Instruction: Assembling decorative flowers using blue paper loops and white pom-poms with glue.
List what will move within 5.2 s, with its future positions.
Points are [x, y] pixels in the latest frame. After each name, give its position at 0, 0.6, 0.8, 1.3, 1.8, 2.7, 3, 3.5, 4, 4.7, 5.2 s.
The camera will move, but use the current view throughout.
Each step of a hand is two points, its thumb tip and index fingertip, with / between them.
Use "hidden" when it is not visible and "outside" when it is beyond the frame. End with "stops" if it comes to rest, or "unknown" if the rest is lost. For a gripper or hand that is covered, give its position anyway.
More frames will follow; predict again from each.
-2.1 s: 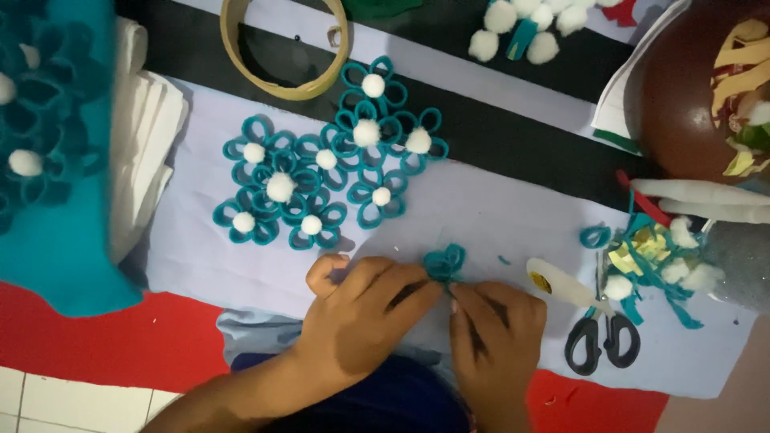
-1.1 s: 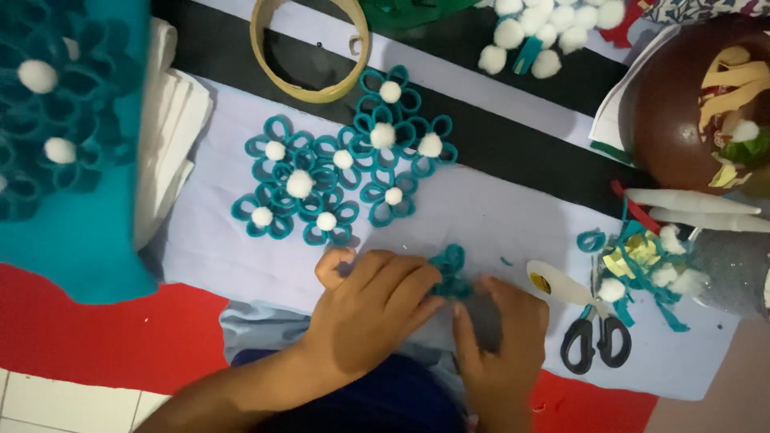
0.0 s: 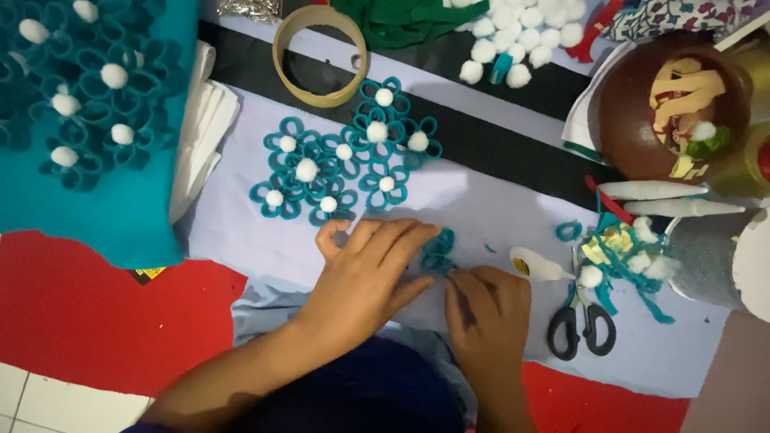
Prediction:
unfinished teal loop flower: [438, 253] [438, 246] [438, 245] [439, 245] [438, 249] [440, 247] [440, 248] [440, 251] [442, 248] [457, 258] [460, 290]
left hand: [429, 281]/[434, 228] [424, 277]/[431, 259] [425, 271]/[431, 257] [417, 269]/[431, 257] [426, 272]/[426, 257] [420, 268]/[431, 258] [417, 268]/[431, 260] [428, 276]/[428, 264] [417, 272]/[432, 261] [426, 281]/[440, 279] [434, 310]/[446, 308]
right hand: [445, 291]/[455, 272] [439, 288]/[452, 266] [441, 279]/[450, 259] [448, 279]/[449, 262] [444, 284]/[457, 268] [446, 280]/[447, 264] [447, 279]/[447, 264] [444, 284]/[457, 272] [465, 301]/[474, 291] [488, 322]/[495, 310] [462, 341]/[484, 320]

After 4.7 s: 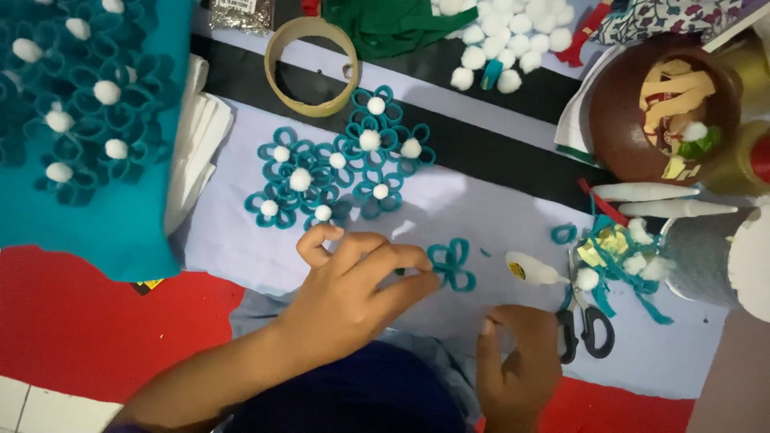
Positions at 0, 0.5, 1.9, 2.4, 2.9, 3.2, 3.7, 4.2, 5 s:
unfinished teal loop flower: [450, 265] [453, 296] [440, 280] [438, 267] [452, 248] [451, 243] [459, 237] [464, 237] [464, 243]
small white glue bottle: [532, 269] [532, 269] [532, 269] [537, 287] [525, 307] [544, 301] [537, 292] [533, 294] [530, 295]
left hand: [419, 288]/[433, 285] [427, 317]/[439, 315] [416, 304]/[429, 298] [413, 286]/[424, 279] [427, 267]/[438, 260] [435, 267]/[434, 248] [434, 264]/[451, 247] [445, 259]/[456, 243] [450, 264]/[449, 248]
right hand: [484, 327]/[491, 315] [458, 347]/[479, 325] [510, 306]/[562, 299] [521, 281]/[539, 276] [516, 328]/[526, 314] [563, 312]/[547, 306] [556, 302]/[547, 295] [546, 302]/[547, 305] [539, 311]/[546, 307]

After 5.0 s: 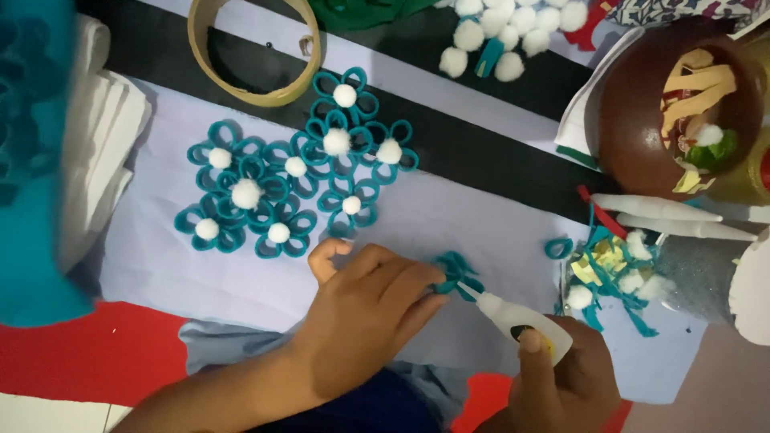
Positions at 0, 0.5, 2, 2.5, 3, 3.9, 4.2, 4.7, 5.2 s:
small white glue bottle: [525, 326] [519, 325] [543, 310] [537, 309] stops
left hand: [438, 300]/[437, 282] [440, 300]/[435, 281] [418, 300]/[433, 289] [418, 303]/[434, 296] [415, 307]/[431, 292] stops
right hand: [531, 337]/[539, 332] [523, 338]/[532, 329] [518, 310]/[538, 305] [506, 299]/[538, 301] [454, 348]/[464, 326] [448, 336]/[453, 306] [449, 338]/[461, 315] [439, 325]/[446, 298] [440, 323]/[444, 296]

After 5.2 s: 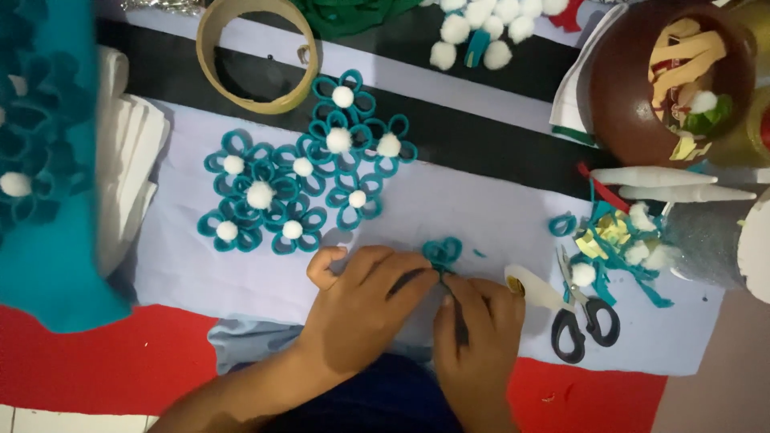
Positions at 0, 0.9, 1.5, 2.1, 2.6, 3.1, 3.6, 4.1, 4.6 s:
unfinished teal loop flower: [442, 256] [442, 259] [441, 260] [440, 261] [440, 257] [454, 270] [470, 296] [459, 309] [455, 305]
left hand: [413, 290]/[431, 275] [415, 288]/[431, 274] [408, 289]/[429, 272] [413, 285]/[427, 275] [431, 300]/[433, 271] [415, 319]/[413, 291] [412, 309]/[434, 307] [422, 316]/[436, 328] [425, 316]/[435, 315]
right hand: [443, 306]/[445, 279] [439, 307]/[446, 281] [437, 309]/[442, 281] [437, 313]/[450, 284] [439, 308]/[451, 287] [448, 311]/[461, 295] [460, 339]/[474, 332] [453, 343]/[467, 341] [452, 338]/[462, 336]

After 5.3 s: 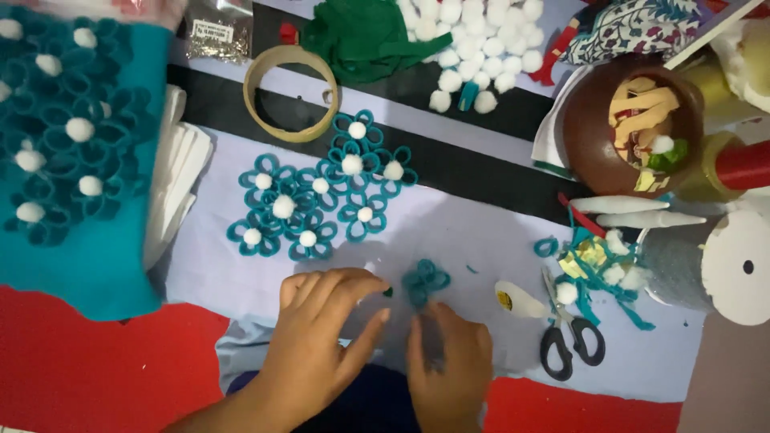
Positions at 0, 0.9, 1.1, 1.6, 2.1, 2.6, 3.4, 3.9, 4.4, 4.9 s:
small white glue bottle: [521, 301] [520, 290] [529, 262] [524, 255] stops
teal loop with pale stripe: [467, 96] [467, 96] [467, 96] [467, 96] [467, 96] [469, 83] [454, 341] [435, 337] [430, 328] [431, 295]
left hand: [385, 322]/[383, 284] [413, 303]/[408, 264] [419, 309]/[410, 256] [416, 309]/[421, 258] [385, 304]/[378, 267] [386, 308]/[383, 277] [392, 348]/[393, 307] [422, 351]/[414, 332] [420, 341]/[405, 316] [408, 304]/[413, 285]
right hand: [418, 330]/[435, 307] [502, 289]/[528, 296] [506, 261]/[531, 257] [482, 275]/[543, 256] [445, 351]/[453, 343] [495, 87]/[464, 69] [458, 362]/[476, 324] [438, 354]/[458, 333] [435, 351]/[445, 334] [427, 325]/[441, 310]

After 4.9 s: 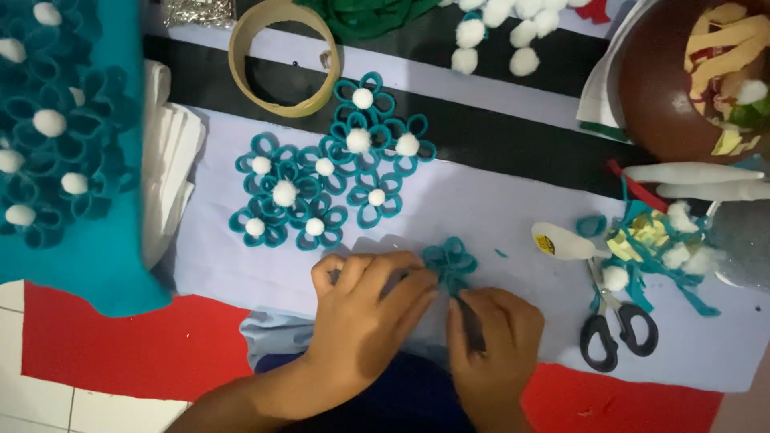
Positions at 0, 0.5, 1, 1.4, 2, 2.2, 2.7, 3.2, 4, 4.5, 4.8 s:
teal loop with pale stripe: [454, 285] [443, 275] [440, 272] [444, 281] [446, 274] [446, 274] [476, 299] [600, 74] [527, 125] stops
teal petal loop: [591, 225] [591, 225] [591, 225] [591, 225] [591, 225] [591, 225] [591, 225] [591, 225] [636, 212] [498, 324] [505, 303]
left hand: [428, 295]/[433, 275] [420, 291]/[430, 274] [421, 290]/[430, 276] [421, 290]/[423, 265] [446, 293]/[437, 235] [445, 296]/[439, 234] [440, 307]/[439, 269] [439, 311]/[441, 278] [434, 319]/[443, 289] [456, 363]/[465, 339] [473, 341]/[477, 309]
right hand: [451, 314]/[465, 299] [445, 299]/[455, 282] [442, 296]/[451, 276] [438, 312]/[458, 283] [476, 317]/[485, 298] [464, 315]/[475, 294] [472, 327]/[475, 310] [655, 186]/[678, 107] [630, 243]/[637, 222] [504, 355]/[506, 334] [506, 328]/[511, 309]

